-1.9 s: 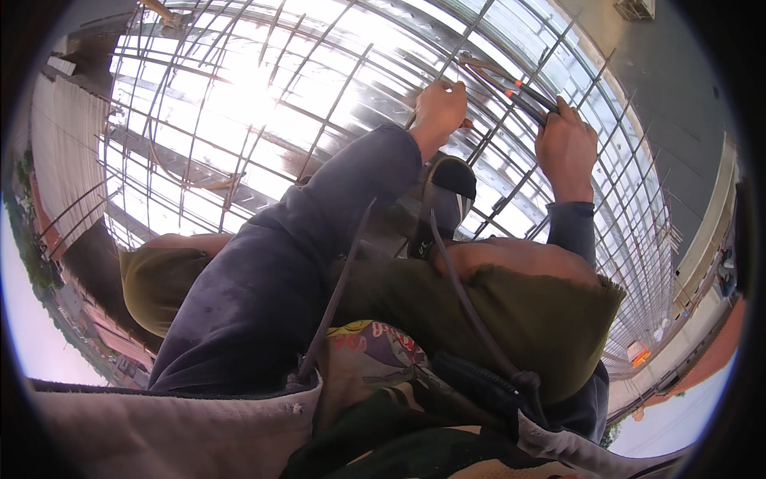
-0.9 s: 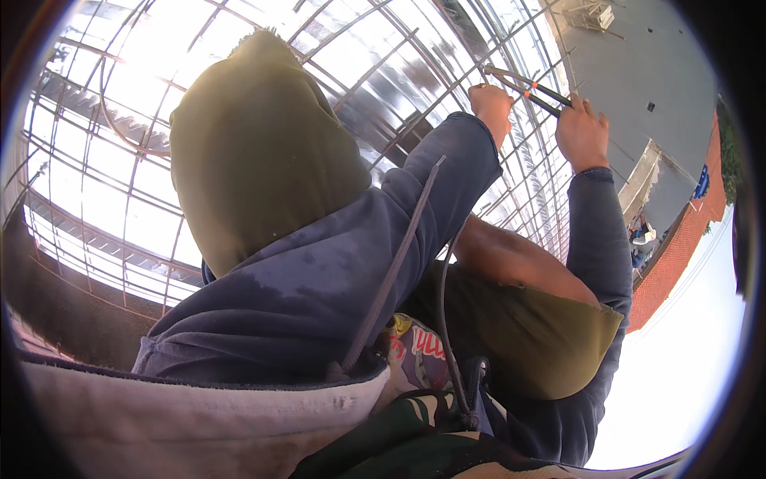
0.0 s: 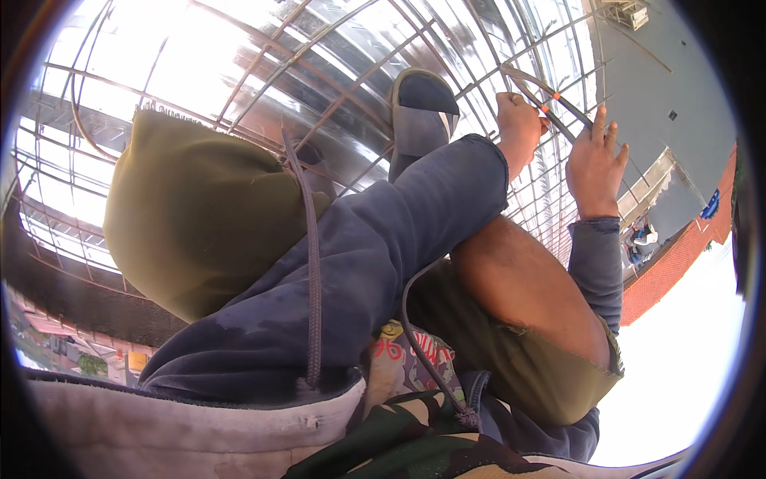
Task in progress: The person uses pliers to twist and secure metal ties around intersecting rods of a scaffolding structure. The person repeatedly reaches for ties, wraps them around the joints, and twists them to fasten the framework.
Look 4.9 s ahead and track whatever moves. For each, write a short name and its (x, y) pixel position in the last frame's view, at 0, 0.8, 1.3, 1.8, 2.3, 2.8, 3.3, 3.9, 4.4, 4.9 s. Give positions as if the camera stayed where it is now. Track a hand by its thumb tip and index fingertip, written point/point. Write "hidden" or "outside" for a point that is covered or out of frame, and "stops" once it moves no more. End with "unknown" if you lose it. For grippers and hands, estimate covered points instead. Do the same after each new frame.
black-handled pliers with orange bands: (549, 102) (552, 99) (552, 107) (546, 105) (543, 116) (548, 106) (557, 88) (549, 107) stops
left hand: (516, 96)/(521, 98) (516, 101)/(520, 104) (521, 100)/(528, 102) (522, 95)/(531, 98) (533, 79)/(543, 96) (558, 93)/(537, 106) (568, 131)/(565, 116) (554, 133)/(557, 130) (552, 123)/(557, 118) (565, 120)/(562, 119)
right hand: (587, 140)/(591, 135) (592, 145)/(594, 140) (587, 152)/(591, 147) (582, 144)/(584, 142) (566, 160)/(566, 147) (573, 144)/(573, 120) (583, 96)/(589, 95) (572, 141)/(585, 132) (564, 128)/(580, 122) (583, 128)/(585, 127)

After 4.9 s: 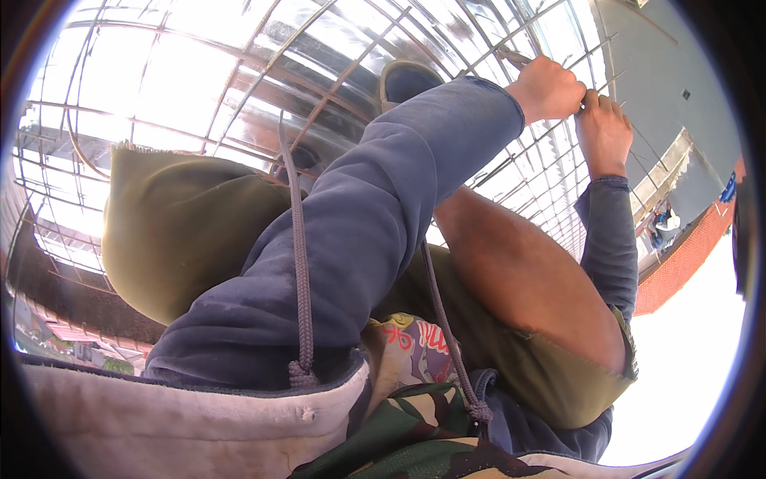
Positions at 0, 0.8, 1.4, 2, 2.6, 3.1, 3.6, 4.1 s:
black-handled pliers with orange bands: (548, 81) (560, 107) (502, 104) (515, 109) (509, 121) stops
left hand: (568, 97)/(565, 95) (577, 104)/(549, 79) unknown
right hand: (588, 103)/(590, 102) (543, 130)/(535, 137) (500, 115)/(493, 117) (505, 126)/(508, 116) (554, 129)/(549, 123) (538, 1)/outside outside outside

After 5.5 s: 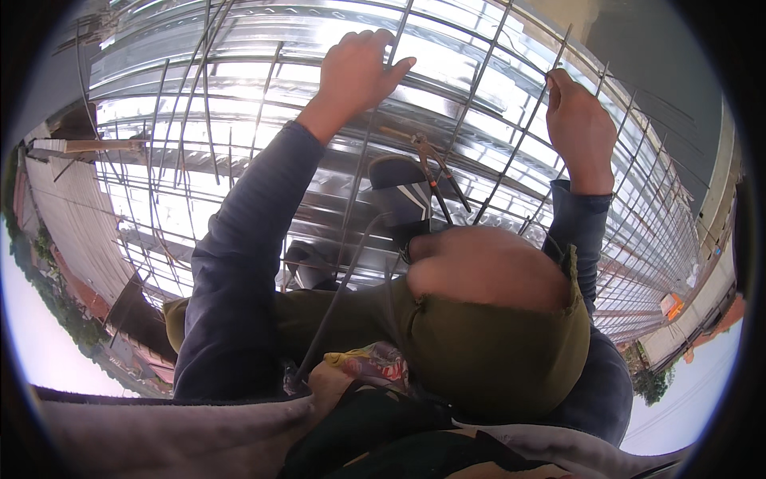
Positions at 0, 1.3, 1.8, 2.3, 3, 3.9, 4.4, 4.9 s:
black-handled pliers with orange bands: (438, 178) (438, 178) (438, 178) (438, 178) (438, 178) (455, 181) (610, 178) (465, 7)
thin metal tie wire: (539, 81) (420, 26) (421, 22) (429, 1) (440, 56) hidden hidden hidden
left hand: (408, 62)/(386, 44) (405, 15)/(400, 10) (409, 21)/(407, 13) (421, 13)/(409, 11) (414, 52)/(398, 48) (434, 32)/(434, 34) (447, 39)/(447, 32) (462, 36)/(461, 30)
right hand: (556, 83)/(555, 77) (440, 47)/(431, 43) (436, 30)/(432, 29) outside (472, 186)/(481, 167) (460, 210)/(464, 188) (626, 192)/(622, 192) (504, 27)/(499, 12)

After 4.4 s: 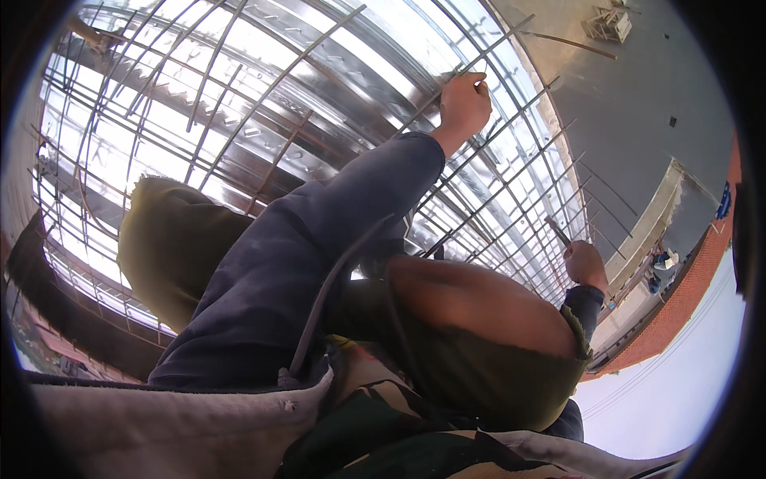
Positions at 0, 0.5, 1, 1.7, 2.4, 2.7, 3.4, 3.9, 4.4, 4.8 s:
black-handled pliers with orange bands: (565, 241) (527, 76) (533, 88) (529, 97) (533, 106) (534, 100) (534, 104) (539, 92) (539, 101) (537, 91)
left hand: (482, 84)/(482, 77) (498, 89)/(497, 82) (510, 92)/(510, 86) (512, 93)/(510, 89) (520, 101)/(526, 77) (524, 102)/(533, 97) (541, 117)/(551, 110) (543, 108)/(552, 102) (537, 113)/(548, 106) (544, 107)/(545, 99)
right hand: (572, 253)/(568, 252) (549, 109)/(548, 93) (542, 105)/(547, 87) (528, 109)/(536, 107) (532, 131)/(534, 109) (552, 120)/(563, 117) (544, 139)/(554, 131) (557, 125)/(566, 106) (546, 129)/(559, 121) (560, 111)/(564, 107)

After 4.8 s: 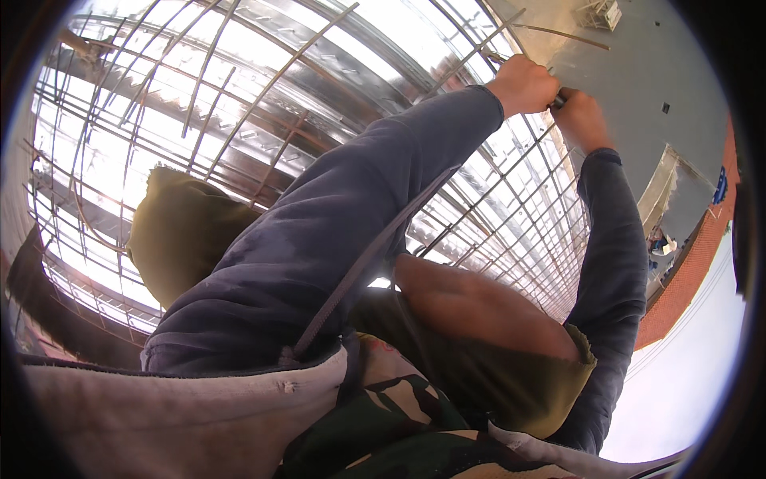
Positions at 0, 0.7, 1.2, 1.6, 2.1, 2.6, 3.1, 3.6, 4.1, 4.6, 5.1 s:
black-handled pliers with orange bands: (533, 84) (491, 101) (456, 99) (372, 62) (378, 67) (385, 71) (385, 71) (385, 71) (384, 70) (384, 69) (442, 66)
thin metal tie wire: hidden hidden hidden (518, 86) (477, 80) (487, 35) (490, 34) (508, 22) (498, 27) hidden hidden
left hand: (540, 100)/(540, 92) outside (486, 84)/(456, 75) (410, 47)/(384, 39) (499, 38)/(483, 35) outside (486, 17)/(490, 11) (499, 22)/outside (503, 12)/outside (405, 61)/(403, 27) (462, 33)/(462, 35)
right hand: (556, 104)/(560, 99) (497, 110)/(485, 132) (464, 129)/(447, 140) (517, 125)/(496, 122) (487, 108)/(473, 109) (499, 54)/(492, 50) (501, 45)/(491, 42) (526, 20)/(524, 19) (496, 28)/(488, 28) (520, 41)/(518, 36) (464, 105)/(477, 87)

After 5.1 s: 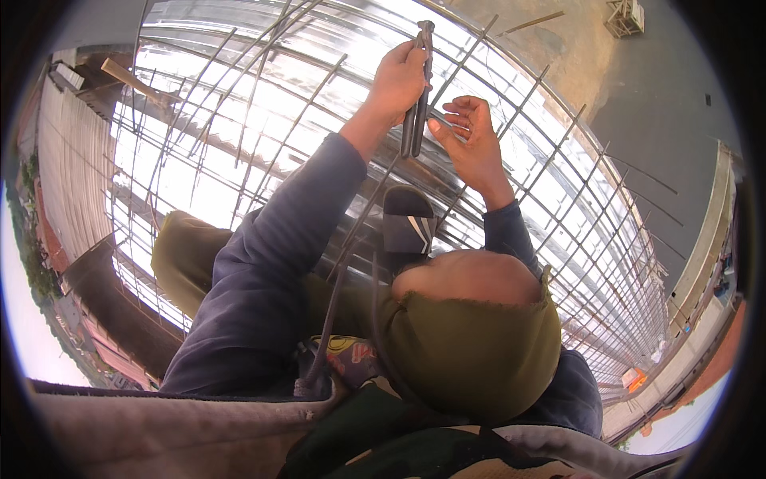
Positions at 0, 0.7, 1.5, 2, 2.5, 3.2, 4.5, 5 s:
black-handled pliers with orange bands: (419, 90) (543, 86) (523, 70) (524, 75) (531, 68) (539, 65) (548, 92) (465, 191)
left hand: (425, 55)/(433, 58) (499, 56)/(496, 58) (502, 62)/(508, 68) (507, 76)/(507, 50) (527, 75)/(528, 67) (543, 74)/(548, 68) (544, 89)/(551, 86) (448, 139)/(466, 155)
right hand: (442, 118)/(455, 100) (546, 104)/(547, 92) (532, 83)/(543, 80) (528, 87)/(538, 98) (585, 74)/(591, 40) (568, 77)/(575, 70) (547, 116)/(565, 122) (453, 233)/(459, 209)

